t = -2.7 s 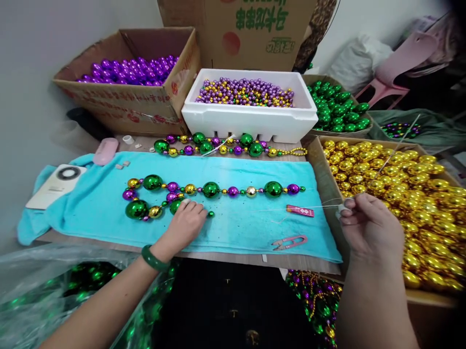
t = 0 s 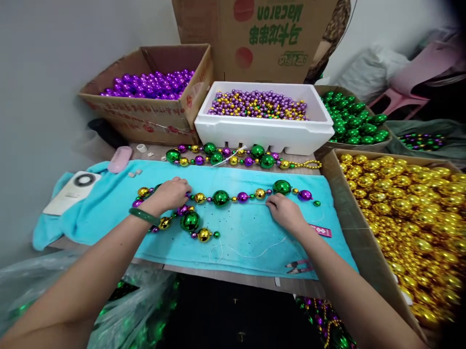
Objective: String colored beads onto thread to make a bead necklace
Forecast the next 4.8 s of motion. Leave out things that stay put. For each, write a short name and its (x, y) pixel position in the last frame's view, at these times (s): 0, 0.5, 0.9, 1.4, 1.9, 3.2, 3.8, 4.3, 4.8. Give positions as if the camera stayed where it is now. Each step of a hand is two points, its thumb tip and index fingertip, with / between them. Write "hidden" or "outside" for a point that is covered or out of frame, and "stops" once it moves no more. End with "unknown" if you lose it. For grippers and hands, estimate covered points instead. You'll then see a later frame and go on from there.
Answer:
large green, purple and gold bead strand: (221, 198) (221, 182) stops
small gold bead strand: hidden hidden hidden hidden hidden hidden (365, 246) (353, 253) (322, 232)
thin white thread: (253, 255) (263, 252) (280, 239) (287, 236) (288, 233) (293, 289) (279, 175) (324, 183) (256, 231)
left hand: (186, 196)/(191, 194) (206, 184)/(206, 178) (257, 216)/(254, 209) (278, 224)/(280, 225) (296, 240)/(293, 238) (238, 192)/(232, 188) (285, 197)/(277, 195) (289, 218)/(282, 215) (262, 220)/(257, 220)
right hand: (269, 203)/(266, 205) (312, 203)/(306, 202) (333, 210)/(329, 211) (317, 212)/(314, 214) (300, 232)/(299, 235) unknown

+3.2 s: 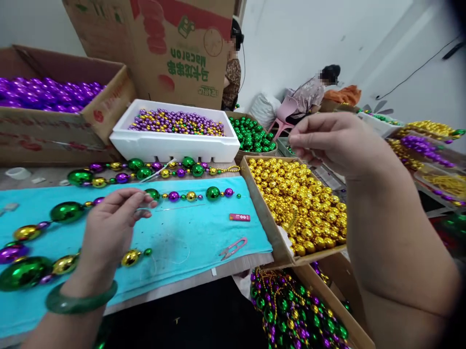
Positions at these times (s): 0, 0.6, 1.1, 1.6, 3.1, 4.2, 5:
small gold bead strand: hidden (217, 204) (224, 214) (227, 213) (227, 211) (226, 214) (172, 205)
pink thread snips: (234, 248) (234, 248) (234, 248) (230, 251) (222, 233) (229, 234) (229, 234)
thin white thread: (178, 247) (149, 168) (191, 171) (182, 230) (184, 230) (187, 229) hidden
left hand: (148, 194)/(145, 194) (181, 189)/(180, 190) (188, 204)/(188, 205) (183, 217)/(181, 220) stops
right hand: (288, 143)/(293, 146) (135, 118)/(144, 124) (200, 122)/(203, 126) (238, 246)/(231, 248) (219, 216)/(215, 216) (230, 191)/(227, 194) (270, 200)/(264, 197)

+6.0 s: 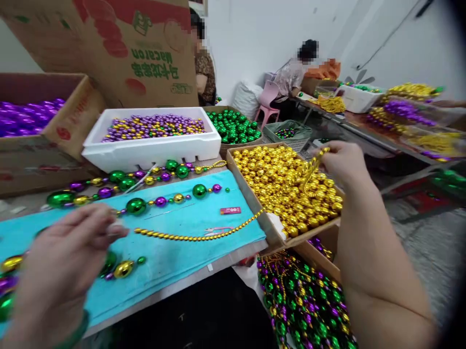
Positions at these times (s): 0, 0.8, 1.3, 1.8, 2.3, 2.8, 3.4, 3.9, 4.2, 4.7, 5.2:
small gold bead strand: (233, 231) (217, 220) (215, 219) (223, 215) (219, 218) stops
thin white thread: (130, 230) (171, 219) (174, 219) (174, 229) (179, 218) (179, 221) (178, 224) (175, 220) (174, 219) (173, 219) (178, 213)
left hand: (120, 208)/(116, 209) (171, 221)/(173, 225) (174, 223)/(177, 228) (175, 228)/(176, 234) (177, 224)/(178, 230) (181, 222)/(184, 223) (180, 226)/(178, 231) (172, 220)/(175, 225) stops
right hand: (321, 155)/(317, 156) (171, 215)/(175, 216) (173, 216)/(178, 218) (178, 223)/(170, 221) (184, 211)/(184, 216) (183, 224)/(178, 229) (181, 221)/(180, 226) (176, 221)/(177, 226) (174, 222)/(177, 226) (177, 221)/(171, 220) (188, 209)/(187, 214)

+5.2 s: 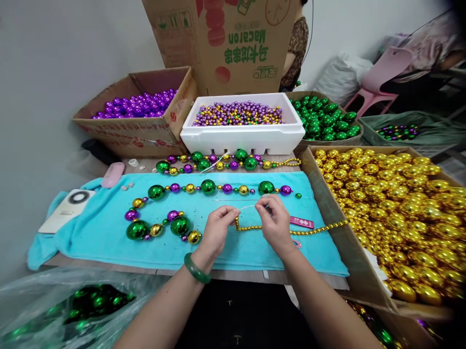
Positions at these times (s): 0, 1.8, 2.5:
small gold bead strand: (299, 234) (238, 271) (230, 273)
left hand: (241, 210)/(240, 215) (160, 256)/(163, 261) (153, 269)/(153, 270)
right hand: (258, 206)/(256, 211) (298, 269)/(300, 268) (265, 273)/(264, 281)

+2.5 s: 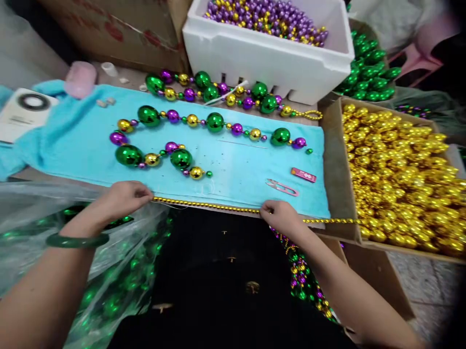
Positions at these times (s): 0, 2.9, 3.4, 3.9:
right hand: (266, 211)/(264, 217) (267, 211)/(268, 214) (265, 211)/(268, 216) (272, 201)/(275, 207)

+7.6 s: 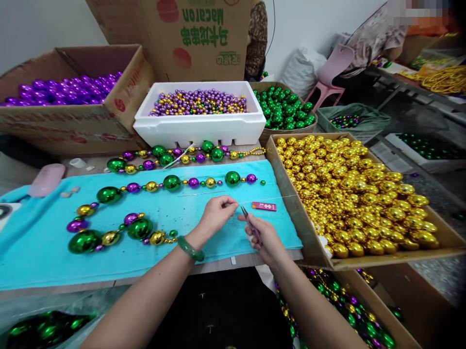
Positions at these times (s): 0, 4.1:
large green, purple and gold bead strand: (171, 182) (132, 200)
small gold bead strand: (170, 240) (192, 254)
thin white thread: (269, 198) (207, 121)
left hand: (239, 205)/(238, 208) (174, 176)/(179, 180)

